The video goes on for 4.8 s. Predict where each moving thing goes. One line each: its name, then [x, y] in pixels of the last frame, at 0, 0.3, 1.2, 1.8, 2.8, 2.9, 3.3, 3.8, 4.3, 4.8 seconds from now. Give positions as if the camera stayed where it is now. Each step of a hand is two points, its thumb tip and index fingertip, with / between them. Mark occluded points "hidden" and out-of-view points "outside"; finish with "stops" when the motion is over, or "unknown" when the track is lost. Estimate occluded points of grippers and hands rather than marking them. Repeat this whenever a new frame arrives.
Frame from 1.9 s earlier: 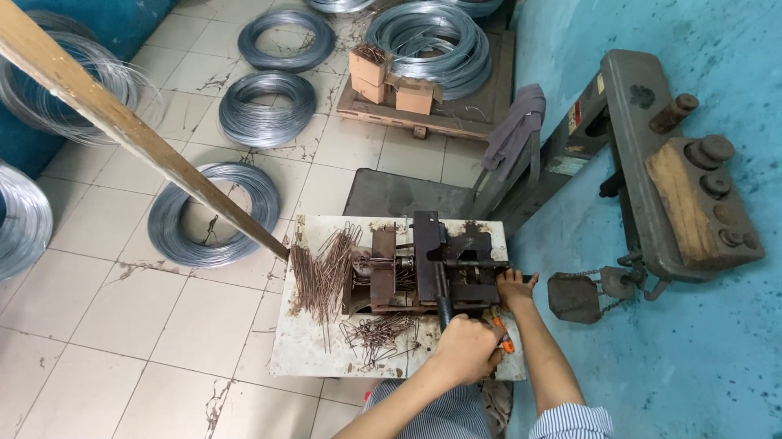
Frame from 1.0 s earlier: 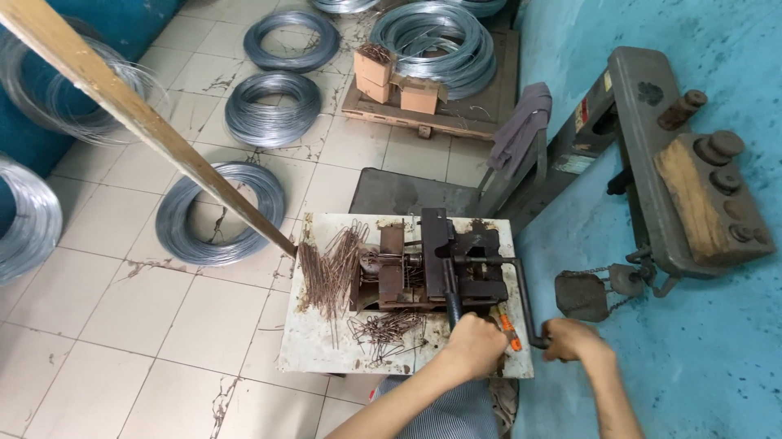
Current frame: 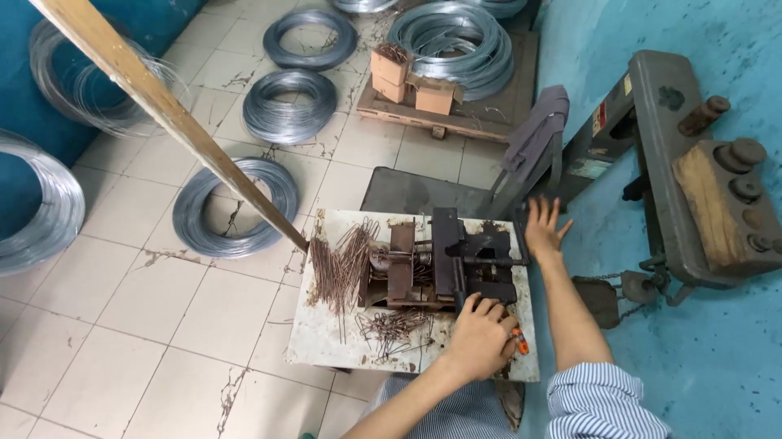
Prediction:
black metal crank handle: [523, 232] [522, 267] [558, 268] [532, 228] [526, 274] [530, 278] [528, 300] [549, 296] [545, 227] [527, 272]
left hand: [517, 341]/[511, 324] [507, 331]/[500, 318] [493, 344]/[504, 330] [503, 343]/[510, 319] [495, 328]/[503, 312] [499, 326]/[505, 311] [501, 326]/[502, 314] [512, 327]/[507, 314] [531, 335]/[521, 335] [510, 348]/[496, 354]
right hand: [538, 230]/[532, 199] [523, 296]/[518, 271] [599, 291]/[599, 282] [554, 221]/[550, 181] [533, 301]/[520, 295] [530, 308]/[519, 301] [533, 339]/[531, 336] [582, 345]/[575, 325] [560, 203]/[577, 183] [523, 285]/[516, 269]

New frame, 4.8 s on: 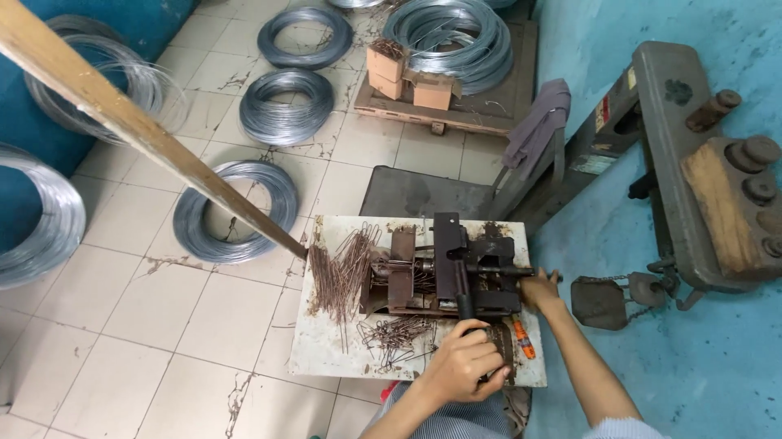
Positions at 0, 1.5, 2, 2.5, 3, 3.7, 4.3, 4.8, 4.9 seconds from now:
black metal crank handle: [529, 273] [533, 251] [528, 276] [523, 275] [527, 273] [537, 277] stops
black clamp lever: [462, 283] [464, 281] [463, 280] [450, 148] [440, 134] stops
left hand: [510, 365]/[496, 370] [508, 362]/[496, 367] [502, 343]/[494, 357] [480, 92]/[476, 93] [451, 118]/[435, 97] [421, 221]/[421, 228] [420, 222]/[421, 226] [413, 217]/[408, 217] [411, 218]/[405, 219]
right hand: [525, 286]/[517, 270] [534, 229]/[531, 235] [524, 293]/[526, 287] [522, 305]/[523, 282] [534, 260]/[521, 262] [547, 258]/[538, 269] [556, 250]/[541, 257] [483, 247]/[486, 244] [442, 256]/[443, 247]

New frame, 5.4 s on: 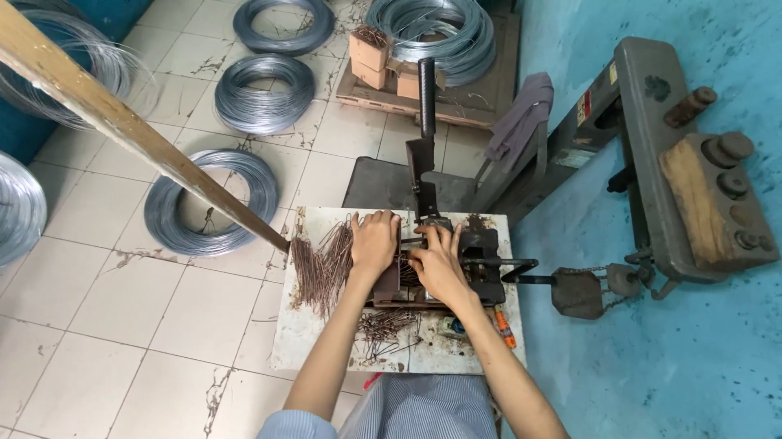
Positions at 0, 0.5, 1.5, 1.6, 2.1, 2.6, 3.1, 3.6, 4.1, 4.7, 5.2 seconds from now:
left hand: [397, 217]/[392, 218] [373, 209]/[373, 211] [377, 214]/[378, 220] [377, 214]/[377, 219] [373, 213]/[373, 217] [374, 214]/[371, 215] [376, 215]/[372, 216] [374, 213]/[372, 214] [373, 216]/[373, 219] [371, 215]/[373, 218] [375, 219]/[378, 224]

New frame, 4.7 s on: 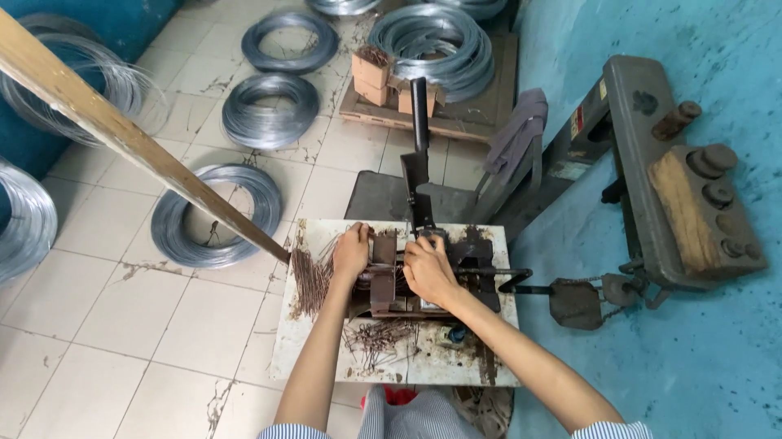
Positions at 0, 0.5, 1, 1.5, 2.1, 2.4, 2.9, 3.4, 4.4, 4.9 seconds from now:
bundle of bent copper wires: hidden hidden hidden hidden [322, 232] [299, 267] [292, 271] hidden hidden hidden
thin copper wire pieces: hidden hidden hidden hidden hidden hidden hidden [338, 267] [382, 243] [405, 260]
left hand: [367, 225]/[370, 229] [371, 230]/[375, 235] [375, 231]/[377, 235] [376, 229]/[378, 233] [322, 235]/[333, 228] [317, 279]/[316, 276] [343, 275]/[334, 264] [330, 256]/[330, 253] [373, 232]/[374, 233] [389, 245]/[396, 241]
right hand: [405, 266]/[408, 269] [409, 271]/[408, 272] [400, 276]/[402, 272] [406, 267]/[403, 263] [407, 258]/[408, 259] [376, 282]/[374, 278] [340, 313]/[353, 286] [339, 307]/[347, 280] [421, 293]/[398, 259] [444, 289]/[427, 265]

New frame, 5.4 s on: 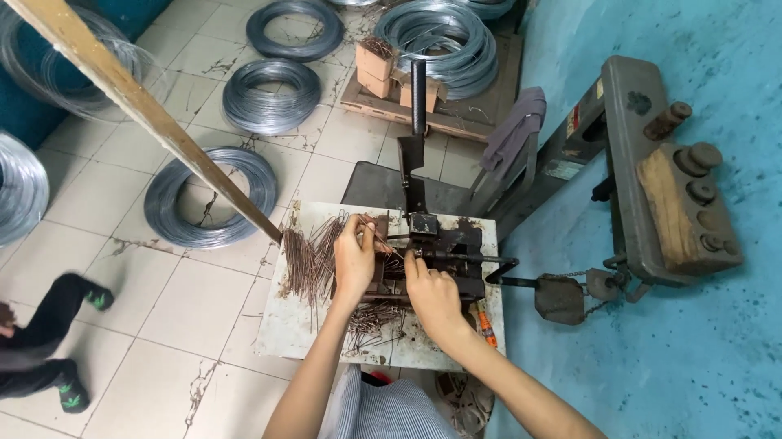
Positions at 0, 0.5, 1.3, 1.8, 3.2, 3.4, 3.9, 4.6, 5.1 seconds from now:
thin copper wire pieces: [386, 241] [396, 245] [405, 246] [400, 248] [392, 246] [393, 246] hidden hidden hidden
left hand: [368, 229]/[375, 229] [376, 232]/[382, 233] [349, 237]/[350, 230] [361, 258]/[369, 239] [401, 270]/[384, 244] [394, 270]/[383, 243] [386, 276]/[394, 250] stops
right hand: [421, 279]/[408, 258] [437, 281]/[416, 260] [453, 254]/[453, 250] [440, 253]/[444, 253] [375, 321]/[382, 293] [383, 323]/[390, 293] [492, 269]/[511, 264] [495, 256]/[508, 264] [497, 256]/[508, 264]

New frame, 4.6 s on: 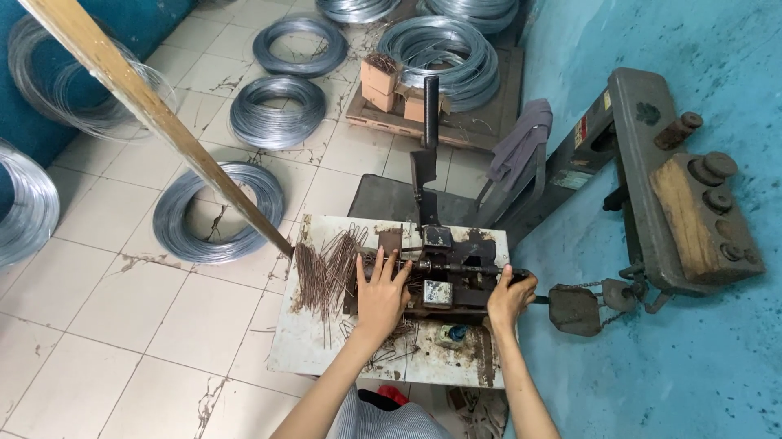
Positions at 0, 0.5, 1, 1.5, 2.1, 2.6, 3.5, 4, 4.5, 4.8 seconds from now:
black metal crank handle: [517, 282] [518, 282] [518, 280] [515, 279] [506, 252] [512, 235] [511, 278] stops
black clamp lever: [428, 150] [428, 150] [428, 150] [428, 150] [428, 150] [428, 150] [428, 150] [430, 145] [449, 244] [445, 288]
left hand: [403, 288]/[411, 264] [402, 287]/[410, 264] [402, 289]/[407, 263] [402, 289]/[397, 254] [400, 289]/[397, 252] [402, 288]/[398, 252] [416, 217]/[398, 192] [451, 119]/[417, 90] [498, 257]/[473, 257] [481, 365]/[460, 354]
right hand: [511, 268]/[523, 275] [512, 267]/[523, 275] [511, 267]/[521, 274] [510, 268]/[511, 276] [505, 262]/[505, 258] [508, 264]/[510, 252] [492, 261]/[496, 248] [479, 261]/[483, 250] [483, 261]/[486, 254] [484, 263]/[487, 255]

